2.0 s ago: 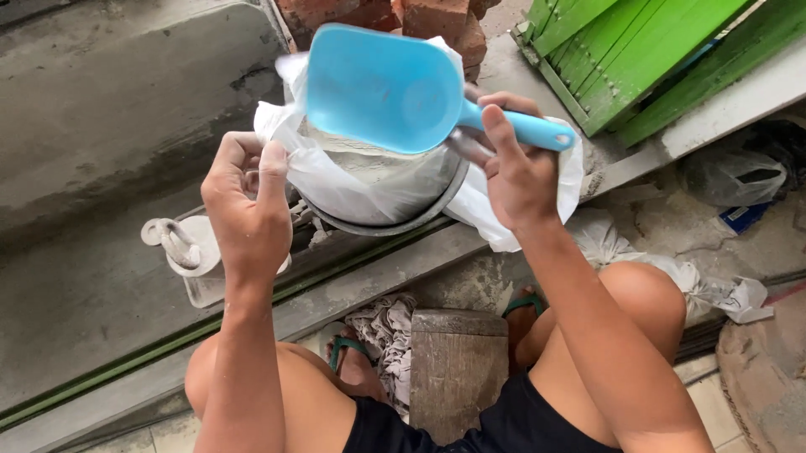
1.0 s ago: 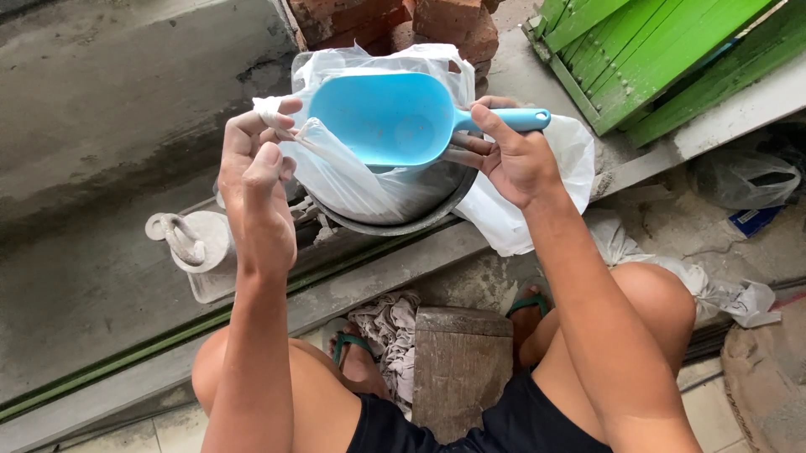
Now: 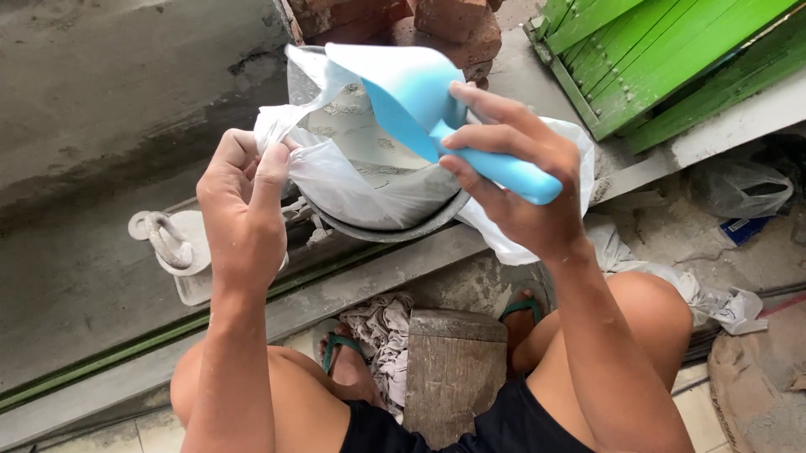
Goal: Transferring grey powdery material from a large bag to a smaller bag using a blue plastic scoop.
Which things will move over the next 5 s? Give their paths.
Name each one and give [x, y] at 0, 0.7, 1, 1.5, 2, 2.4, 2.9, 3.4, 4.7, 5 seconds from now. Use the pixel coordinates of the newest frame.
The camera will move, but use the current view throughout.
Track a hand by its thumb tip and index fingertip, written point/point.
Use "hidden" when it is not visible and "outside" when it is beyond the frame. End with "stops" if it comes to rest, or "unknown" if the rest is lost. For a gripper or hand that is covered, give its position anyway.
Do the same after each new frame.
blue plastic scoop: [422, 107] [421, 127] [467, 89] [436, 110] [400, 119] [398, 130] [398, 131] [498, 74] [442, 80] [517, 59]
large white plastic bag of powder: [365, 151] [367, 151] [372, 142] [366, 149] [364, 155] [363, 156] [365, 154] [377, 144] [376, 154] [381, 130]
left hand: [277, 147]/[267, 184] [279, 144]/[269, 179] [278, 141]/[278, 170] [278, 142]/[285, 165] [280, 143]/[274, 175] [281, 142]/[277, 174] [280, 144]/[280, 171] [276, 138]/[273, 167] [289, 137]/[274, 127] [295, 139]/[289, 152]
right hand: [446, 159]/[450, 145] [452, 189]/[453, 178] [494, 156]/[504, 134] [460, 170]/[461, 158] [420, 186]/[418, 174] [419, 194]/[418, 187] [417, 197]/[416, 182] [551, 120]/[557, 94] [537, 85]/[525, 83] [632, 83]/[621, 77]

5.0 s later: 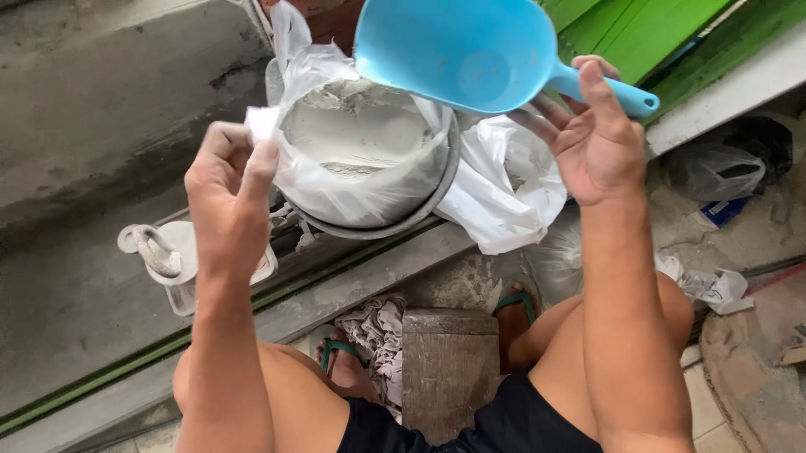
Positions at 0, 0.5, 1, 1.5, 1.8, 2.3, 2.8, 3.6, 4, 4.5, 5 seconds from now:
blue plastic scoop: [481, 57] [628, 138] [619, 169] [522, 180] [544, 155] [495, 157] [559, 142] [711, 102] [756, 86] [793, 81] outside
large white plastic bag of powder: [359, 132] [338, 130] stops
small white plastic bag of powder: [504, 180] [504, 180] [501, 176] [536, 159] [525, 163] [538, 155] [535, 156] [489, 162] [497, 162] [505, 166] [543, 161]
left hand: [272, 142]/[268, 155] [507, 247]/[490, 177] [502, 236]/[499, 216] [495, 193]/[500, 213] [499, 199]/[490, 216] [499, 198]/[490, 216] [493, 217]/[489, 157] [494, 181]/[493, 167] [593, 173]/[565, 148] [595, 133]/[578, 158] [583, 115]/[556, 119]
right hand: [588, 73]/[579, 68] [688, 146]/[699, 133] [655, 171]/[666, 150] [527, 192]/[533, 175] [536, 175]/[536, 161] [492, 179]/[490, 164] [538, 157]/[536, 147] [728, 100]/[743, 80] [795, 88]/outside outside outside

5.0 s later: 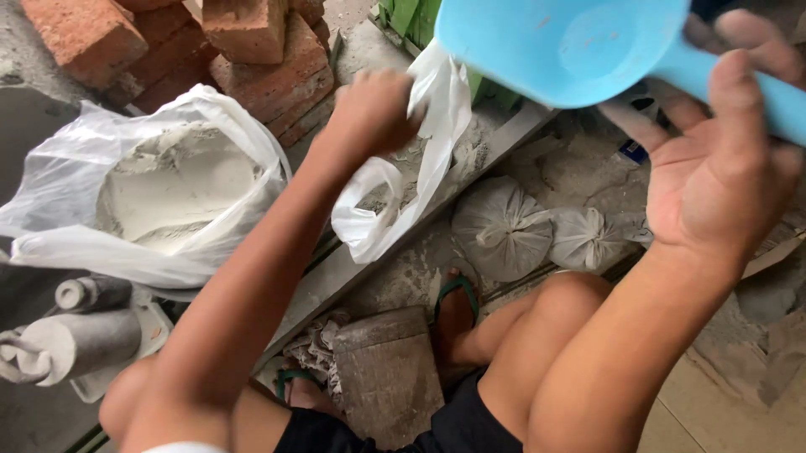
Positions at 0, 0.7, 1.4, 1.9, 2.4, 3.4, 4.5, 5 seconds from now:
blue plastic scoop: [598, 40] [402, 181] [386, 160] [410, 162] [422, 168] [436, 152] [368, 179] [368, 161]
small white plastic bag of powder: [409, 157] [389, 167] [361, 154] [359, 161] [354, 165] [337, 166] stops
left hand: [428, 104]/[404, 113] [331, 200]/[347, 211] [309, 219]/[324, 229] [295, 238]/[327, 208] [295, 244]/[331, 209] [288, 242]/[321, 200] [249, 215]/[295, 178] [263, 240]/[310, 185]
right hand: [725, 63]/[726, 29] [431, 199]/[413, 185] [386, 175]/[380, 160] [408, 173]/[405, 170] [412, 168]/[414, 166] [427, 161]/[437, 155] [371, 185]/[364, 170] [371, 175]/[354, 162]

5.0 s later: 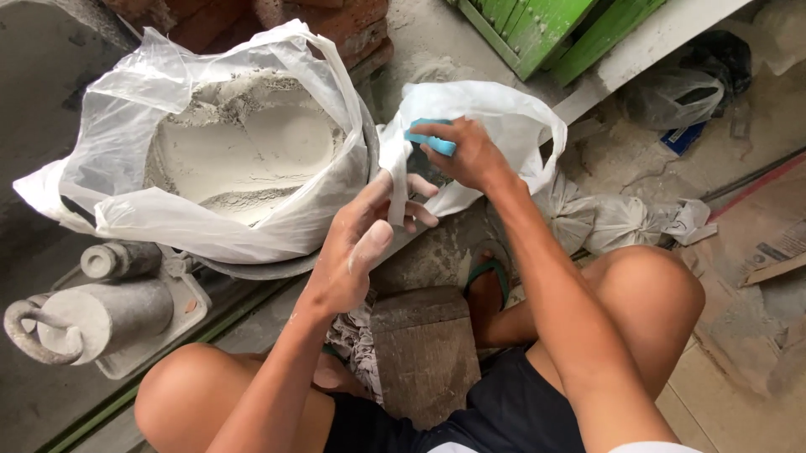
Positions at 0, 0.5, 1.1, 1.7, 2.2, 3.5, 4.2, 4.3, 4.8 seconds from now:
blue plastic scoop: [428, 135] [429, 145] [440, 135] [425, 150] [444, 142] [558, 69] [357, 111] [333, 132] [336, 127]
large white plastic bag of powder: [227, 148] [227, 148] [227, 148] [227, 148] [227, 148] [227, 148] [241, 179] stops
small white plastic bag of powder: [469, 141] [476, 147] [475, 145] [470, 139] [467, 141] [463, 200] [405, 236] stops
left hand: [387, 226]/[413, 161] [374, 210]/[403, 157] [364, 195]/[400, 147] [374, 197]/[394, 141] [386, 186]/[404, 137] [394, 206]/[369, 159] [98, 231]/[125, 224] [102, 242]/[118, 217] [111, 248]/[72, 184]
right hand: [429, 151]/[413, 135] [437, 156]/[431, 153] [442, 140]/[438, 140] [423, 146]/[432, 150] [465, 137]/[466, 133] [686, 93]/[626, 73] [477, 99]/[442, 55] [432, 127]/[401, 84] [415, 131]/[397, 99]

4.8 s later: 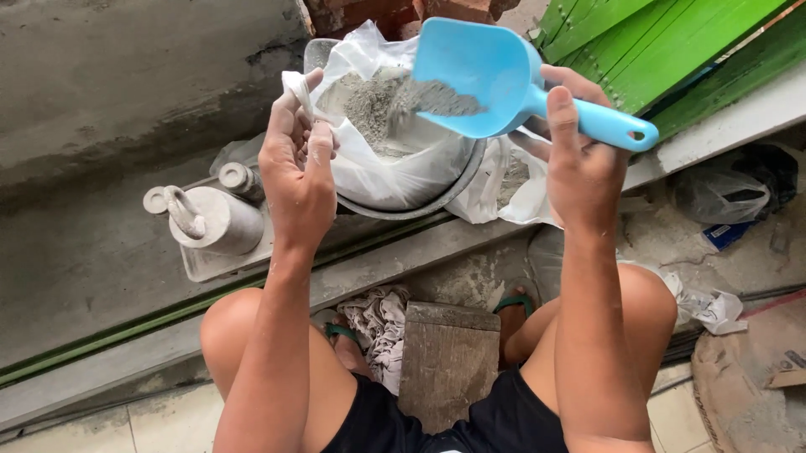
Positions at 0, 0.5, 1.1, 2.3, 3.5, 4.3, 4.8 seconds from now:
blue plastic scoop: [497, 86] [447, 105] [491, 80] [461, 107] [444, 108] [479, 86] [505, 70]
left hand: [320, 125]/[318, 75] [322, 122]/[316, 68] [322, 114]/[322, 75] [326, 115]/[328, 86] [342, 110]/[344, 77] [296, 105]/[298, 99] [341, 137]/[346, 113]
right hand: [559, 95]/[544, 78] [486, 135]/[483, 96] [532, 130]/[568, 50] [467, 143]/[459, 110] [494, 98]/[481, 89] [577, 82]/[541, 72] [620, 80]/[576, 66]

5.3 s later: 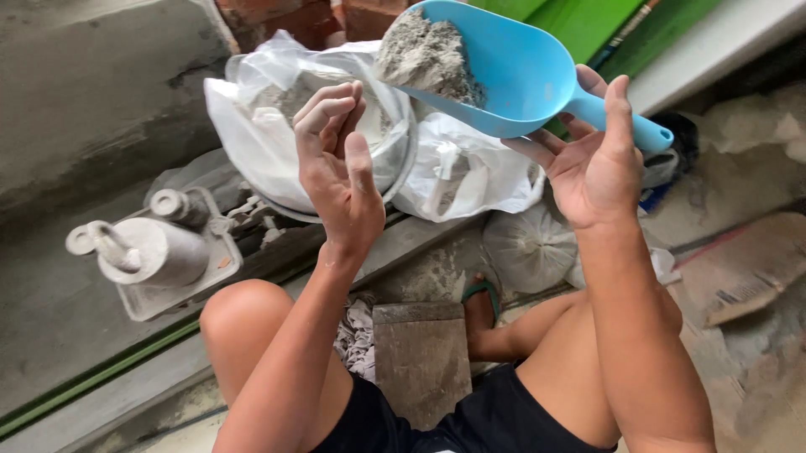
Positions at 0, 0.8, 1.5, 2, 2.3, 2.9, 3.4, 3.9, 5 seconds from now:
blue plastic scoop: [504, 76] [572, 197] [470, 161] [522, 144] [589, 84] [392, 102] [346, 104] [377, 106] [406, 76]
large white plastic bag of powder: [302, 126] [302, 126] [302, 126] [302, 126] [302, 126] [302, 126] [311, 142] [321, 139] [316, 138]
small white plastic bag of powder: [466, 170] [487, 172] [491, 176] [482, 180] [497, 176] [442, 184] stops
left hand: [351, 135]/[348, 105] [453, 168]/[453, 139] [440, 155]/[436, 120] [453, 172]/[449, 143] [449, 165]/[441, 135] [257, 105]/[157, 92] [239, 125]/[238, 135] [250, 126]/[251, 108] [238, 120]/[233, 133]
right hand: [622, 86]/[575, 74] [655, 200]/[619, 197] [462, 185]/[454, 159] [546, 129]/[558, 102] [698, 104]/[662, 77] [424, 124]/[419, 68] [365, 112]/[357, 103] [424, 83]/[411, 90] [499, 65]/[472, 74]

